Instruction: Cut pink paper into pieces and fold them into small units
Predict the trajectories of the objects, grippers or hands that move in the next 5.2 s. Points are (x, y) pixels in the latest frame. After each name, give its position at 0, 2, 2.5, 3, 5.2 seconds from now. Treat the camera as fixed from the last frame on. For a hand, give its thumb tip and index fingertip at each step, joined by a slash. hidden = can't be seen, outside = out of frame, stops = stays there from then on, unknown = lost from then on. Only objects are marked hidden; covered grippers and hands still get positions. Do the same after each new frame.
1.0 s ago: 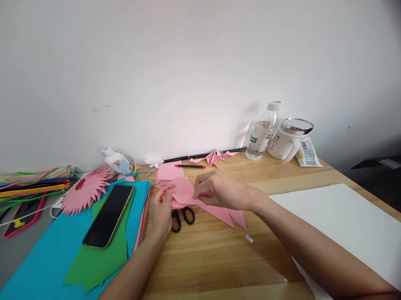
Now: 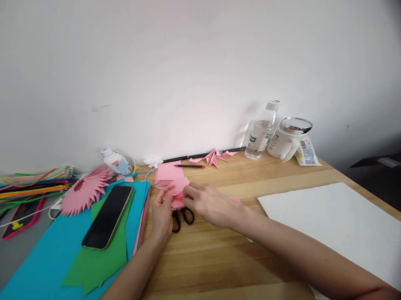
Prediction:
folded pink paper triangle: hidden (209, 204) (190, 199) (186, 192) hidden
folded pink paper triangle: (236, 200) (236, 200) (236, 200) (236, 200) (181, 191)
right hand: (192, 203)/(191, 206) (217, 195)/(213, 197) (202, 186)/(199, 191) (196, 197)/(198, 195) (187, 191)/(188, 193)

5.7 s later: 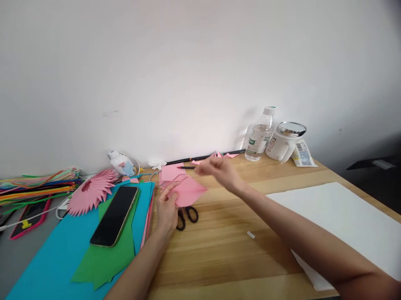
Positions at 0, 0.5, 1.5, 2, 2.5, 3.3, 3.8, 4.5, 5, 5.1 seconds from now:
stack of creased pink paper squares: (187, 191) (185, 186) (171, 180) (185, 189) (201, 200) (209, 208) (210, 213) (210, 206) stops
left hand: (180, 191)/(178, 182) (180, 191)/(176, 179) (164, 183)/(162, 177) unknown
right hand: (203, 163)/(202, 171) (238, 188)/(237, 193) (228, 219)/(228, 212) (215, 198)/(216, 182) (207, 199)/(206, 202) (212, 207)/(210, 205) (214, 213)/(212, 206) (219, 185)/(211, 189) (218, 188)/(211, 185) (216, 198)/(211, 186)

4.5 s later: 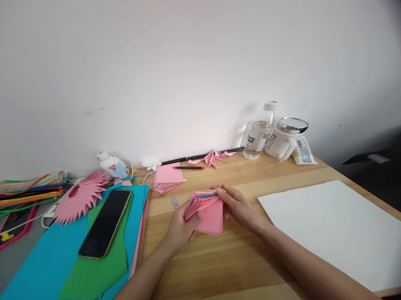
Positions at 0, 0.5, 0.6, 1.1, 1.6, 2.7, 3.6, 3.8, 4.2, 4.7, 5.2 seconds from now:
stack of creased pink paper squares: (207, 212) (210, 211) (209, 211) (205, 224) (203, 227) (204, 231) (214, 204) (214, 197) (214, 194) (212, 188) (214, 188)
left hand: (203, 211)/(206, 204) (202, 210)/(208, 215) (202, 211)/(208, 210) (203, 214)/(205, 199) (200, 209)/(206, 208) (208, 229)/(211, 211) (205, 213)/(212, 187) (214, 201)/(214, 188) (214, 198)/(208, 174) (213, 193)/(206, 169) (216, 192)/(216, 191)
right hand: (217, 189)/(208, 192) (216, 193)/(208, 189) (214, 204)/(208, 189) (211, 215)/(203, 212) (208, 215)/(192, 227) (204, 219)/(203, 248) (217, 208)/(217, 212) (218, 203)/(216, 205) (220, 200)/(214, 196) (221, 195)/(208, 178) (221, 195)/(211, 180)

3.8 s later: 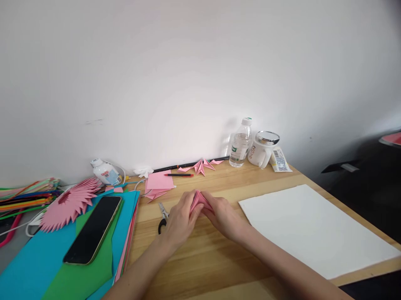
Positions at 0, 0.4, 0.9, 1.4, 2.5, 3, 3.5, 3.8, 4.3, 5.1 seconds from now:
stack of creased pink paper squares: (199, 202) (200, 200) (198, 195) (200, 195) (201, 199) (202, 200) (206, 208) (209, 211) (217, 208) (250, 172)
left hand: (198, 205)/(200, 194) (199, 203)/(194, 180) (198, 198)/(193, 177) (200, 197)/(201, 197) (201, 197)/(199, 194) (199, 193)/(194, 208) (202, 196)/(202, 214) (214, 200)/(210, 209) (216, 199)/(210, 212) (215, 189)/(212, 187)
right hand: (202, 208)/(201, 210) (204, 205)/(200, 202) (207, 200)/(195, 184) (207, 200)/(198, 186) (201, 192)/(209, 200) (204, 195)/(203, 198) (210, 189)/(208, 190) (214, 190)/(214, 194) (223, 177)/(216, 182) (251, 174)/(252, 180)

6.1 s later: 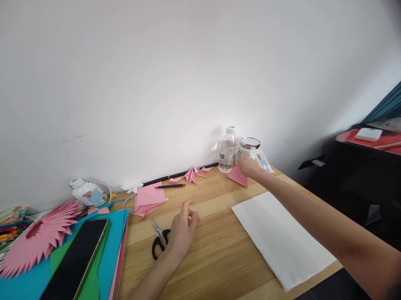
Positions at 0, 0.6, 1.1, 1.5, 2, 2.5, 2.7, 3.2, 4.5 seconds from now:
stack of flat pink paper sheets: (150, 196) (150, 196) (150, 196) (150, 196) (152, 197) (154, 199) (152, 198) (154, 192) (174, 188)
black and red pencil: (170, 186) (170, 186) (170, 186) (170, 186) (170, 186) (171, 188) (180, 183) stops
left hand: (196, 213)/(195, 204) (176, 210)/(177, 210) (147, 211)/(150, 200) (147, 214)/(152, 212) (149, 216)/(149, 213) (152, 216)/(149, 212) (153, 216)/(148, 218) (146, 211)/(144, 220) (145, 210)/(149, 207)
right hand: (234, 166)/(236, 162) (247, 171)/(247, 170) (218, 181)/(214, 183) (167, 201)/(164, 202) (167, 198)/(166, 201) (169, 206)/(167, 203) (163, 203)/(162, 206) (169, 197)/(167, 199) (189, 192)/(191, 193)

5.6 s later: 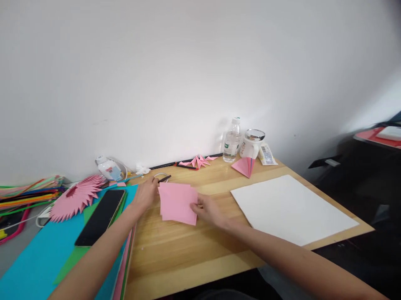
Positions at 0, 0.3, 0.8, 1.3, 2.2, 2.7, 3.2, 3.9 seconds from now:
stack of flat pink paper sheets: (178, 203) (199, 211) (203, 205) (191, 204) (222, 195) (215, 207) (253, 261) (163, 193)
black-handled scissors: (163, 179) (163, 188) (162, 188) (162, 188) (162, 188) (162, 188) (162, 188) hidden
large white board: (289, 207) (289, 207) (289, 207) (288, 213) (326, 236) (303, 180) (325, 183) (293, 219)
left hand: (155, 189)/(158, 187) (152, 194)/(159, 192) (190, 191)/(196, 199) (188, 198)/(187, 198) (220, 189)/(221, 189) (206, 195)/(206, 201) (237, 233)/(233, 232) (160, 189)/(159, 190)
right hand: (191, 219)/(190, 223) (212, 214)/(210, 212) (214, 207)/(215, 209) (239, 200)/(242, 202) (316, 199)/(312, 194) (282, 182)/(287, 182) (328, 187)/(313, 182) (319, 251)/(284, 230)

